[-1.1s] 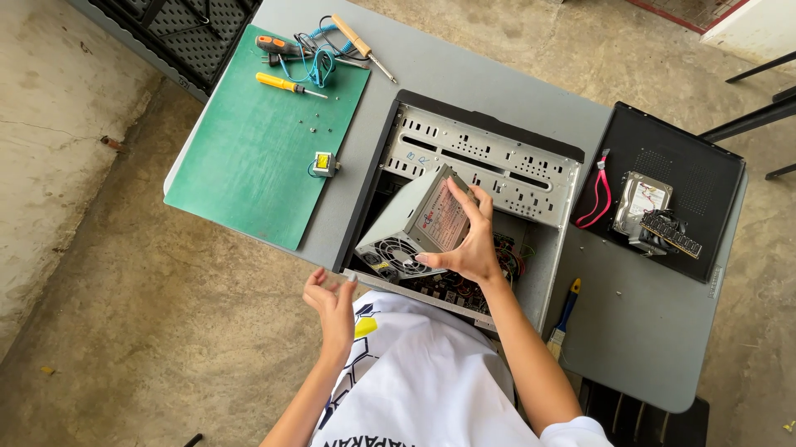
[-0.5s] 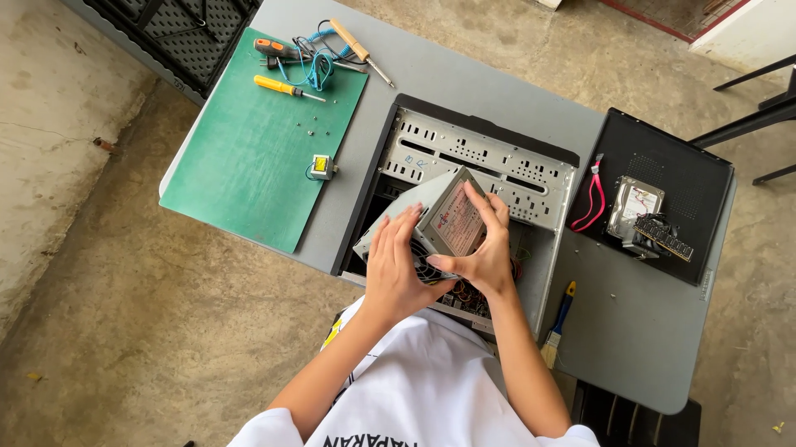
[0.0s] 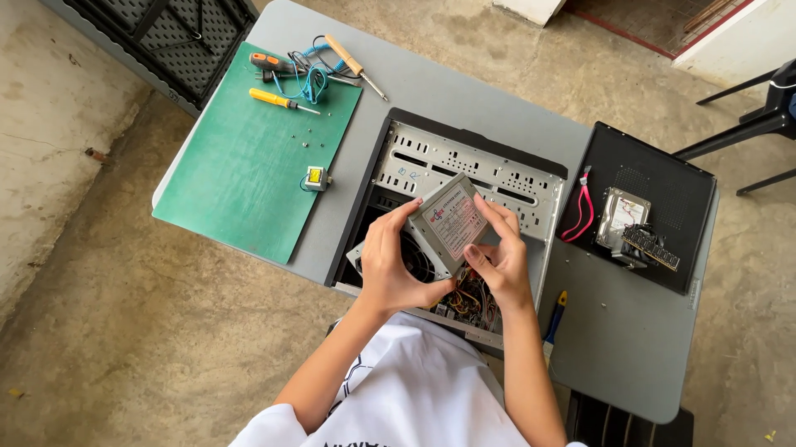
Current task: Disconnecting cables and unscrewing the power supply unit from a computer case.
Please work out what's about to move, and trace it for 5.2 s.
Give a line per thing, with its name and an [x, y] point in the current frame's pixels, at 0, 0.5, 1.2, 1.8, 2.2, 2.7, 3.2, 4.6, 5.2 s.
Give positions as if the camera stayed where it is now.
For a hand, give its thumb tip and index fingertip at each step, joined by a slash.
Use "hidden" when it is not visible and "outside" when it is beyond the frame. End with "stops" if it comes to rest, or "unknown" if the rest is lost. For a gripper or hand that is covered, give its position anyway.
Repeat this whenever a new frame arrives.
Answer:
grey metal power supply unit with cables: [429, 232] [419, 222] [409, 235] [407, 239] [408, 245] [400, 247] [389, 246] [385, 225] [377, 198]
left hand: [455, 269]/[416, 205] [436, 240]/[407, 197] [426, 259]/[396, 232] [420, 270]/[399, 231] [419, 271]/[394, 236] [407, 272]/[380, 235] [392, 269]/[369, 230] [336, 233]/[304, 196] [325, 209]/[299, 188]
right hand: [461, 246]/[477, 197] [453, 225]/[472, 191] [443, 237]/[455, 207] [444, 237]/[458, 207] [502, 262]/[508, 252] [444, 225]/[464, 231] [450, 239]/[459, 234] [496, 279]/[532, 240] [545, 241]/[582, 207]

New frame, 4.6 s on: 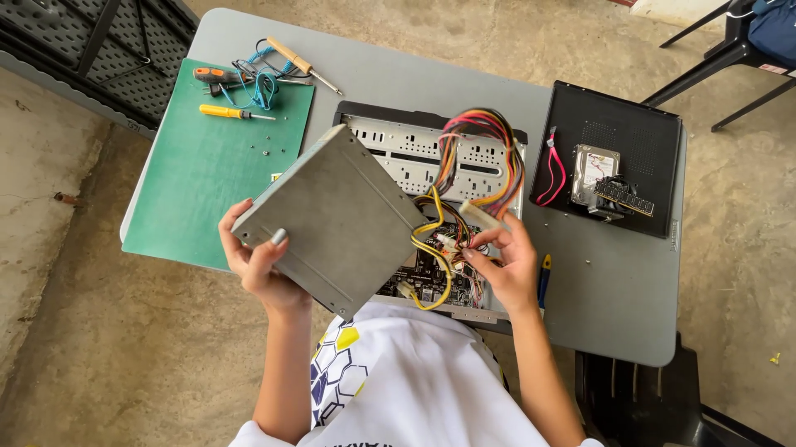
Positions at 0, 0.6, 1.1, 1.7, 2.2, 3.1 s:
grey metal power supply unit with cables: [333, 220] [327, 194] [331, 165] [283, 202] [280, 209] [271, 211]
left hand: [282, 236]/[244, 205] [273, 214]/[244, 197] [292, 193]/[244, 176] [245, 261]/[187, 226] [237, 269]/[186, 233] [211, 269]/[178, 244]
right hand: [465, 255]/[494, 210] [495, 209]/[521, 168] [507, 159]/[528, 130] [450, 264]/[469, 222] [482, 256]/[482, 258] [450, 256]/[448, 259]

